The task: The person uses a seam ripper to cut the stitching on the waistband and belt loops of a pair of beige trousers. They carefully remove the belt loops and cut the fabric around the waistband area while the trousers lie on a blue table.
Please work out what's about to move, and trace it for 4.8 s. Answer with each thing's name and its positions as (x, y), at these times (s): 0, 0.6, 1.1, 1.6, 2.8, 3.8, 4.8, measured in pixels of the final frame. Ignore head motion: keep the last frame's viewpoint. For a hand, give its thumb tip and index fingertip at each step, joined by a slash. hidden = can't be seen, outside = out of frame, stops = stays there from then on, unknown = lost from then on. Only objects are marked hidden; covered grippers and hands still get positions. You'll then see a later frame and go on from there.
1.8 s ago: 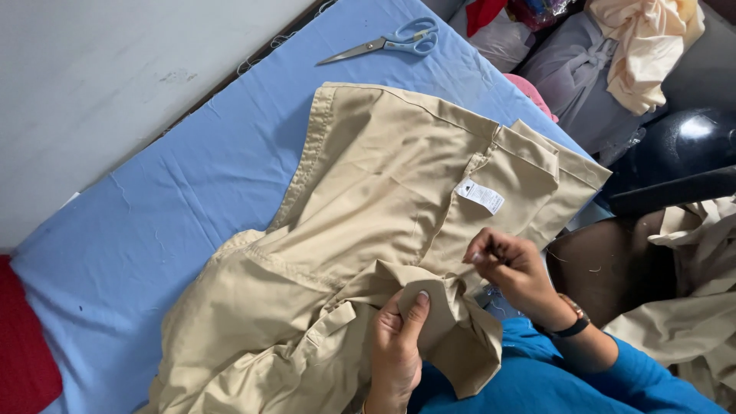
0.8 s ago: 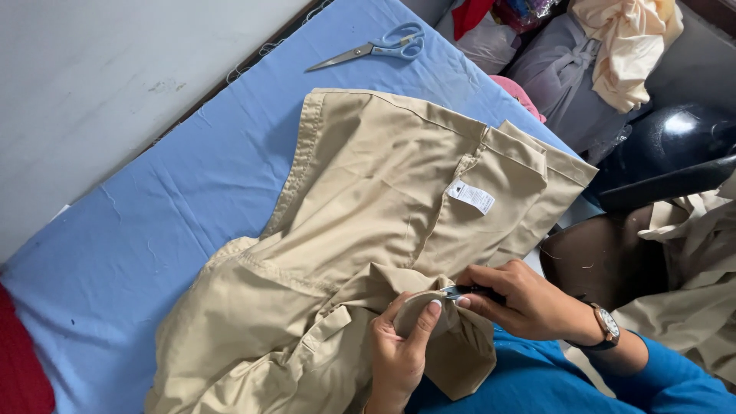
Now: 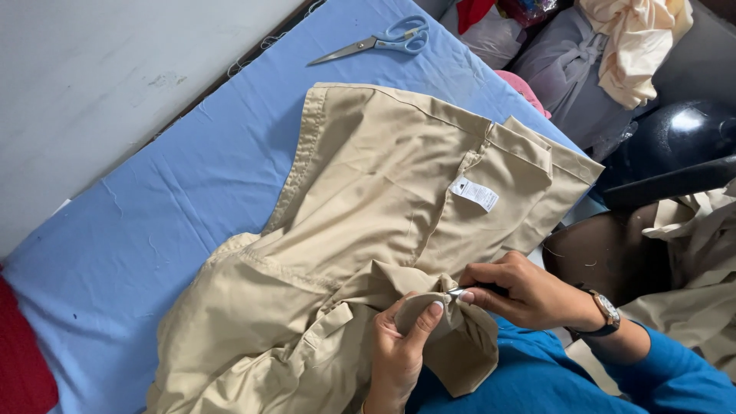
small black thread snips: (473, 290) (478, 276) (466, 305) (466, 308) (449, 272) (462, 265) (475, 264)
left hand: (439, 303)/(444, 313) (435, 302)/(435, 312) (429, 311)/(428, 323) (431, 315)/(431, 327) (436, 301)/(422, 287) (421, 291)/(422, 280) (422, 279)/(420, 275)
right hand: (466, 300)/(464, 304) (469, 286)/(451, 282) (452, 318)/(457, 304) (451, 319)/(456, 311) (437, 277)/(446, 295) (452, 272)/(443, 284) (459, 276)/(468, 287)

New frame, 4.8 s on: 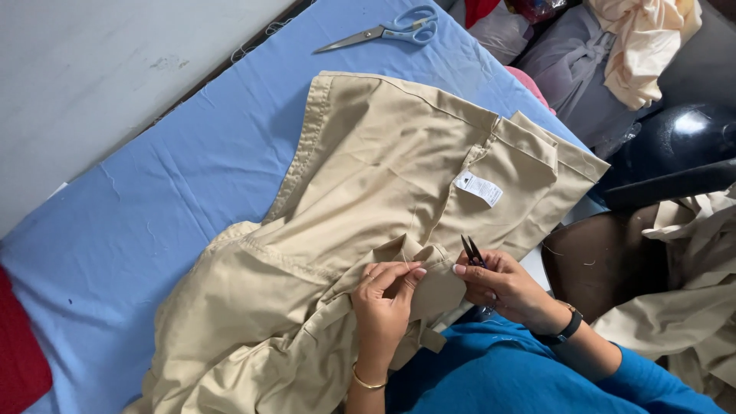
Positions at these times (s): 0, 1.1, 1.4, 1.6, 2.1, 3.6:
small black thread snips: (475, 258) (469, 265) (469, 266) (444, 279) (433, 280) (435, 287)
left hand: (422, 272)/(420, 267) (403, 282)/(404, 283) (405, 287)/(406, 289) (408, 291)/(410, 293) (414, 293)/(415, 296) (409, 301)/(411, 305)
right hand: (458, 270)/(467, 281) (448, 271)/(463, 285) (445, 281)/(465, 255) (439, 291)/(445, 273) (436, 291)/(435, 268) (434, 297)/(433, 278)

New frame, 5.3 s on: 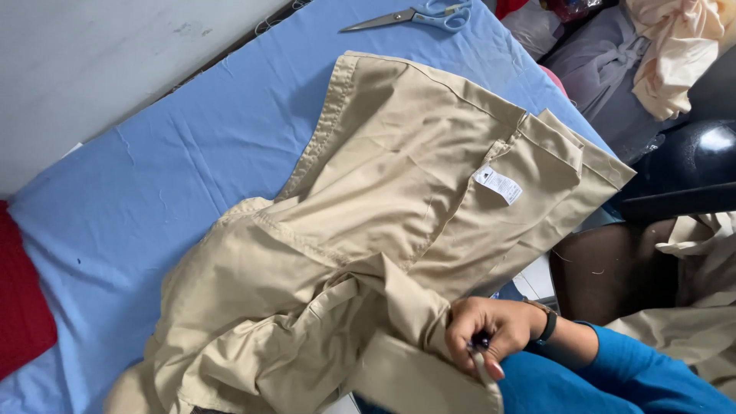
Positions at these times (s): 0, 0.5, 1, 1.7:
beige garment (trousers): (375, 224) (372, 228) (358, 235) (340, 246)
small black thread snips: (480, 342) (446, 348) (437, 210) (485, 195)
right hand: (488, 367)/(472, 371) (442, 366)/(432, 375) (428, 215)/(421, 206) (464, 192)/(472, 206)

